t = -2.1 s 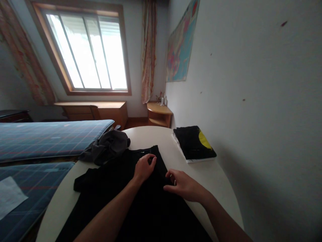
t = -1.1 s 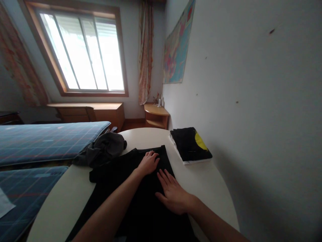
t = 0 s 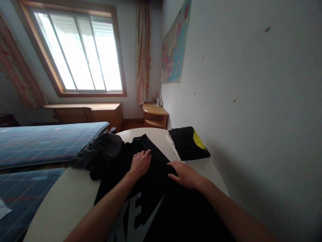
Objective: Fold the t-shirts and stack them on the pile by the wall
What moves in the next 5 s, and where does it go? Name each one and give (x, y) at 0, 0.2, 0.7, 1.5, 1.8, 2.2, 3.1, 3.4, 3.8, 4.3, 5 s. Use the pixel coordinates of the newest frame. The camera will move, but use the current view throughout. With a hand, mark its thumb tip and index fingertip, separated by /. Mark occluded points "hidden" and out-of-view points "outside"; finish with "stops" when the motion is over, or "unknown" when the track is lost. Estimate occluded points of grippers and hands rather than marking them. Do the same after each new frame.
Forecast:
black Nike t-shirt: (151, 195) (153, 195) (150, 191) (150, 191) (149, 192) (151, 193) (151, 198) (150, 198) (150, 198) (153, 209) (144, 205)
left hand: (149, 156)/(150, 151) (152, 159)/(150, 154) (145, 153)/(143, 149) (143, 156)/(142, 150) (143, 153)/(143, 150) (152, 162)/(150, 154) (155, 168)/(159, 165) (153, 165)/(158, 162) (153, 164)/(156, 162) (167, 181)/(167, 172) (127, 169)/(126, 163)
right hand: (169, 176)/(167, 165) (177, 178)/(177, 171) (192, 188)/(186, 179) (195, 215)/(192, 204) (182, 207)/(182, 196) (175, 201)/(176, 200) (172, 190)/(169, 180) (163, 209)/(163, 183) (163, 209)/(160, 186) (166, 169)/(164, 163) (141, 165)/(142, 155)

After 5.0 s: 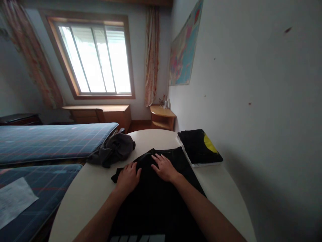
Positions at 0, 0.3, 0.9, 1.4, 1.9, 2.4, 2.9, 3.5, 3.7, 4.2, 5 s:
left hand: (139, 168)/(138, 163) (128, 167)/(126, 170) (130, 159)/(132, 158) (137, 163)/(140, 161) (140, 186)/(142, 181) (135, 169)/(135, 166) (130, 174)/(132, 172) (123, 182)/(130, 177) (125, 180)/(131, 178) (130, 179)/(130, 174) (129, 172)/(127, 173)
right hand: (152, 165)/(153, 156) (151, 170)/(152, 160) (150, 170)/(148, 160) (153, 160)/(151, 156) (143, 159)/(147, 159) (147, 151)/(149, 147) (138, 170)/(143, 166) (133, 197)/(132, 179) (133, 190)/(132, 181) (147, 153)/(148, 149) (133, 164)/(134, 158)

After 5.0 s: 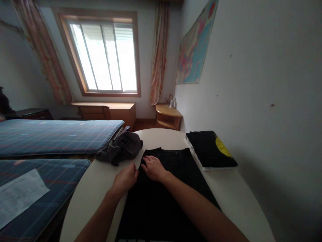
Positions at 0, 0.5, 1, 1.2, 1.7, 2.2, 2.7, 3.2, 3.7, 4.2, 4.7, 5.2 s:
black Nike t-shirt: (163, 205) (164, 205) (164, 199) (164, 199) (176, 201) (180, 201) (173, 195) (170, 190) (172, 191) stops
left hand: (137, 172)/(135, 173) (137, 175)/(135, 173) (140, 166)/(141, 164) (144, 167)/(145, 163) (161, 176)/(164, 173) (169, 193)/(171, 176) (164, 184)/(162, 171) (147, 190)/(147, 188) (158, 208)/(166, 192) (160, 209)/(168, 199) (167, 221)/(176, 200) (163, 225)/(176, 204)
right hand: (142, 164)/(142, 158) (150, 166)/(159, 156) (154, 159)/(160, 150) (155, 154)/(156, 153) (163, 156)/(162, 146) (169, 166)/(167, 159) (163, 164)/(164, 156) (164, 155)/(164, 150) (175, 160)/(173, 155) (164, 152)/(166, 155) (168, 154)/(170, 153) (164, 168)/(168, 158)

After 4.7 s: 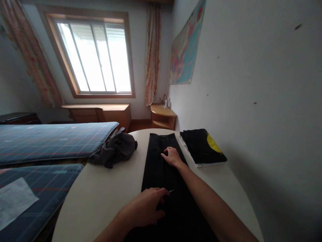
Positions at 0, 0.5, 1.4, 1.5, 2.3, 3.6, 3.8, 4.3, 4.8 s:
black Nike t-shirt: (166, 187) (167, 188) (166, 178) (167, 178) (169, 180) (169, 179) (169, 185) (172, 192) (173, 192)
left hand: (160, 218)/(170, 197) (156, 223)/(170, 200) (152, 226)/(163, 190) (156, 223)/(166, 197) (174, 218)/(179, 221) (171, 225)/(181, 206) (173, 220)/(182, 209) (177, 241)/(184, 204) outside/(183, 202)
right hand: (162, 153)/(165, 153) (158, 167)/(163, 157) (166, 173)/(166, 164) (167, 177)/(166, 167) (170, 178)/(167, 171) (173, 180)/(167, 172) (173, 181)/(168, 175) (173, 167)/(168, 162) (169, 159)/(170, 159)

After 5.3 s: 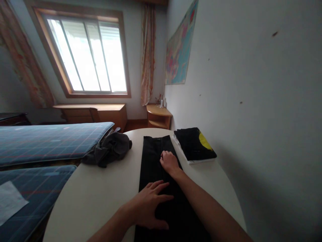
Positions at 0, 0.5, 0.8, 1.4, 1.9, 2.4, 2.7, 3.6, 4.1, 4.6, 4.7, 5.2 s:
black Nike t-shirt: (165, 188) (165, 187) (164, 182) (157, 173) (157, 171) (158, 169) (157, 170) (158, 184) (158, 171) (157, 170) (157, 172) (160, 185)
left hand: (169, 237)/(174, 198) (166, 230)/(175, 195) (163, 216)/(173, 187) (157, 193)/(158, 174) outside/(157, 221) (147, 219)/(152, 221) (145, 234)/(155, 215) (130, 235)/(147, 235) (143, 155)/(147, 154) (143, 165)/(147, 162) (145, 181)/(150, 173) (140, 227)/(150, 219)
right hand: (162, 157)/(161, 157) (155, 162)/(155, 155) (160, 160)/(159, 154) (157, 160)/(158, 153) (169, 218)/(163, 196) (167, 229)/(160, 208) (165, 214)/(160, 211) (197, 230)/(187, 229) (174, 154)/(172, 151) (168, 178)/(166, 164) (169, 196)/(165, 178) (179, 226)/(175, 227)

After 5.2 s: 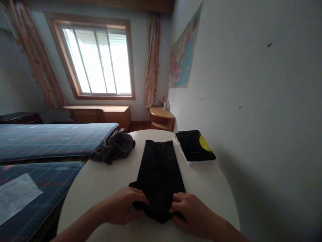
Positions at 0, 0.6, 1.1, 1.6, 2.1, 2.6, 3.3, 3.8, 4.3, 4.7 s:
black Nike t-shirt: (160, 180) (162, 196) (162, 196) (164, 194) (166, 193) (166, 192) (165, 170) (165, 174) (161, 190) (163, 194)
left hand: (142, 214)/(151, 209) (130, 212)/(128, 208) (133, 217)/(135, 211) (148, 195)/(155, 192) (153, 183)/(157, 178) (153, 181)/(154, 178) (152, 141)/(155, 138) (153, 148)/(154, 142) (146, 161)/(148, 157) (144, 161)/(146, 157)
right hand: (176, 217)/(172, 218) (173, 196)/(171, 188) (172, 195)/(172, 185) (174, 182)/(172, 181) (172, 186)/(174, 184) (175, 185)/(174, 183) (171, 140)/(169, 140) (169, 146)/(168, 147) (167, 159)/(165, 160) (166, 160)/(164, 157)

